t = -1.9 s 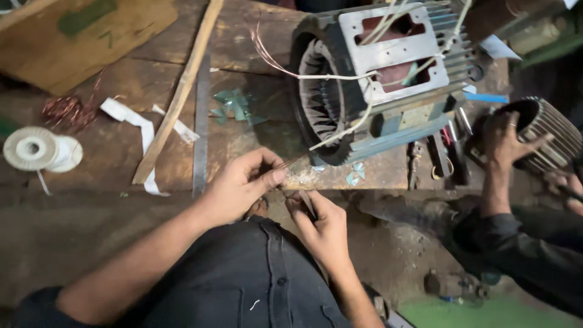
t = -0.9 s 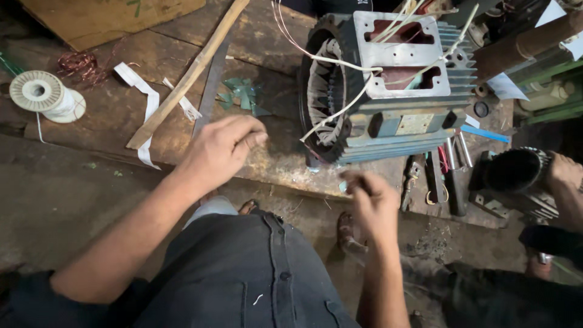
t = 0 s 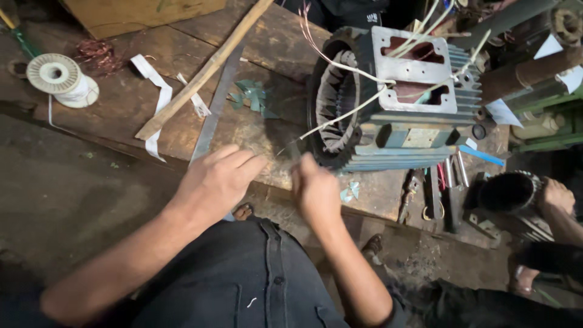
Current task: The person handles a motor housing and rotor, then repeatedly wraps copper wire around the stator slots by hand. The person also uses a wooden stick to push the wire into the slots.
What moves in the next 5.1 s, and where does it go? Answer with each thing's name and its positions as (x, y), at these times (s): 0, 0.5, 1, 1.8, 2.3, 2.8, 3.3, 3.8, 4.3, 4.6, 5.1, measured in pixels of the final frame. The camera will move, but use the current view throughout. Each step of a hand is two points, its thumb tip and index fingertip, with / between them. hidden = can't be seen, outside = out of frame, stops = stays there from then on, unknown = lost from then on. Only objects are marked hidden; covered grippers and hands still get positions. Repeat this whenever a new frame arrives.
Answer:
small metal scraping blade: (296, 155) (296, 154) (274, 165) (268, 159) (263, 150) (265, 160) (297, 145) (297, 152) (265, 140) (273, 147) (259, 140)
left hand: (248, 175)/(259, 166) (249, 174)/(259, 162) (237, 159)/(255, 144) (248, 152)/(252, 147) (233, 152)/(257, 139) (251, 149)/(253, 142) (228, 146)/(248, 138) (248, 155)/(259, 150) (230, 140)/(250, 130) (245, 147)/(252, 146) (228, 140)/(247, 130)
right hand: (292, 174)/(297, 170) (288, 173)/(291, 172) (282, 167)/(292, 169) (272, 172)/(282, 176) (276, 159)/(283, 162) (274, 163)/(279, 161) (281, 161)/(287, 160) (283, 159)/(289, 163) (273, 160)/(283, 158) stops

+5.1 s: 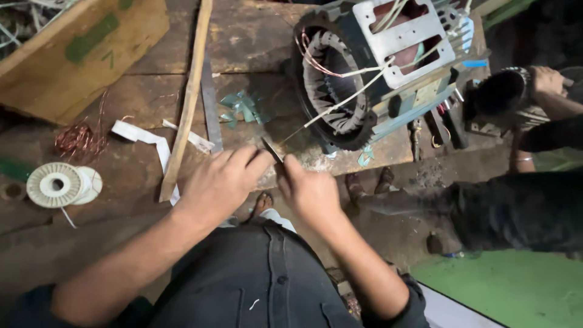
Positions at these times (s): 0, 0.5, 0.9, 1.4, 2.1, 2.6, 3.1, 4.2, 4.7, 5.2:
small metal scraping blade: (273, 152) (314, 153) (301, 141) (289, 162) (332, 171) (323, 171) (327, 157) (310, 147) (325, 155) (298, 158)
white-sleeved copper lead wire: (319, 117) (327, 118) (320, 115) (321, 111) (330, 121) (332, 126) (322, 119) (322, 121) (328, 121) (320, 121)
left hand: (254, 171)/(267, 155) (260, 164)/(273, 148) (257, 173)/(270, 153) (260, 171)/(276, 150) (301, 193)/(296, 182) (318, 123)/(319, 108) (309, 147)/(299, 147) (287, 197)/(287, 178) (278, 195)/(291, 172) (276, 194)/(284, 174)
right hand: (291, 162)/(301, 161) (309, 164)/(315, 163) (296, 167)/(299, 160) (304, 165)/(313, 166) (318, 166)/(324, 157) (299, 178)/(300, 172) (318, 169)/(317, 161) (311, 164)/(316, 162) (324, 163)/(328, 158) (310, 169)/(312, 165)

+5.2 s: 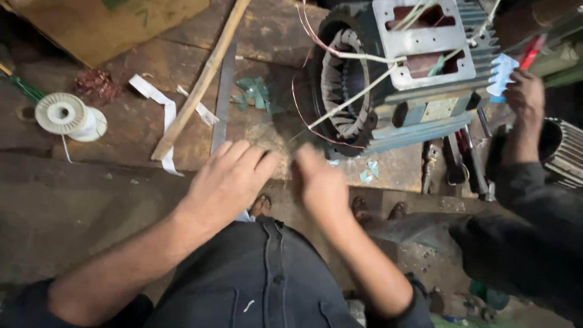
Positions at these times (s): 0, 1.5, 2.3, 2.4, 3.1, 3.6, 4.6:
small metal scraping blade: (293, 150) (279, 147) (271, 141) (313, 130) (306, 133) (309, 129) (269, 139)
left hand: (257, 175)/(270, 158) (267, 150)/(268, 145) (250, 151)/(264, 140) (251, 153)/(265, 138) (243, 141)/(257, 131) (252, 150)/(263, 136) (255, 148)/(264, 136)
right hand: (303, 164)/(306, 161) (292, 162)/(300, 161) (290, 159)/(297, 154) (296, 153)/(303, 156) (289, 147)/(300, 147) (290, 152)/(298, 150) (282, 156)/(289, 151)

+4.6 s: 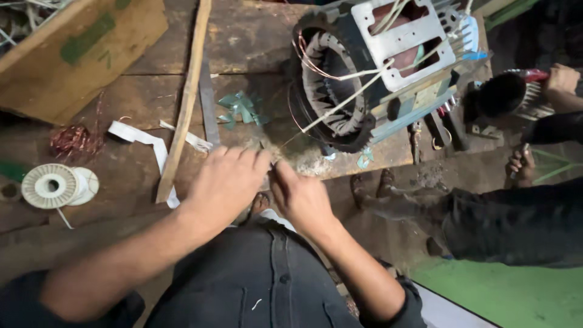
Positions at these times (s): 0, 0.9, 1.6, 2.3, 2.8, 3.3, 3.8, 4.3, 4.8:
small metal scraping blade: (268, 157) (268, 156) (280, 158) (307, 131) (301, 160) (333, 170) (308, 179) (325, 157) (304, 141)
white-sleeved copper lead wire: (318, 120) (319, 121) (318, 117) (320, 117) (326, 125) (328, 128) (326, 129) (319, 119) (320, 123)
left hand: (258, 171)/(263, 157) (259, 173)/(261, 164) (249, 171)/(259, 161) (250, 170)/(264, 159) (258, 179)/(263, 155) (298, 139)/(296, 130) (312, 137)/(318, 148) (264, 182)/(270, 166) (272, 187)/(277, 180)
right hand: (284, 170)/(290, 164) (287, 171)/(291, 163) (290, 163)/(300, 158) (293, 160)/(299, 156) (297, 171)/(304, 162) (318, 172)/(318, 163) (297, 191)/(298, 183) (317, 177)/(321, 169) (303, 162)/(309, 161)

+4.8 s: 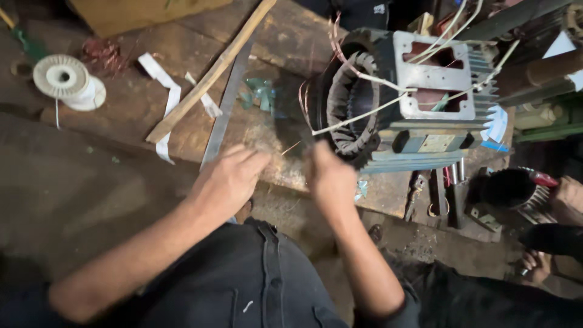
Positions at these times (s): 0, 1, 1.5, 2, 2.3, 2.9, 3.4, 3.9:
small metal scraping blade: (309, 144) (300, 156) (291, 154) (328, 150) (316, 137) (285, 158) (316, 137) (300, 154)
left hand: (260, 169)/(267, 164) (257, 164)/(273, 151) (254, 165)/(272, 151) (265, 157)/(274, 147) (248, 151)/(267, 143) (267, 155)/(273, 141) (252, 145)/(267, 136) (270, 161)/(279, 159)

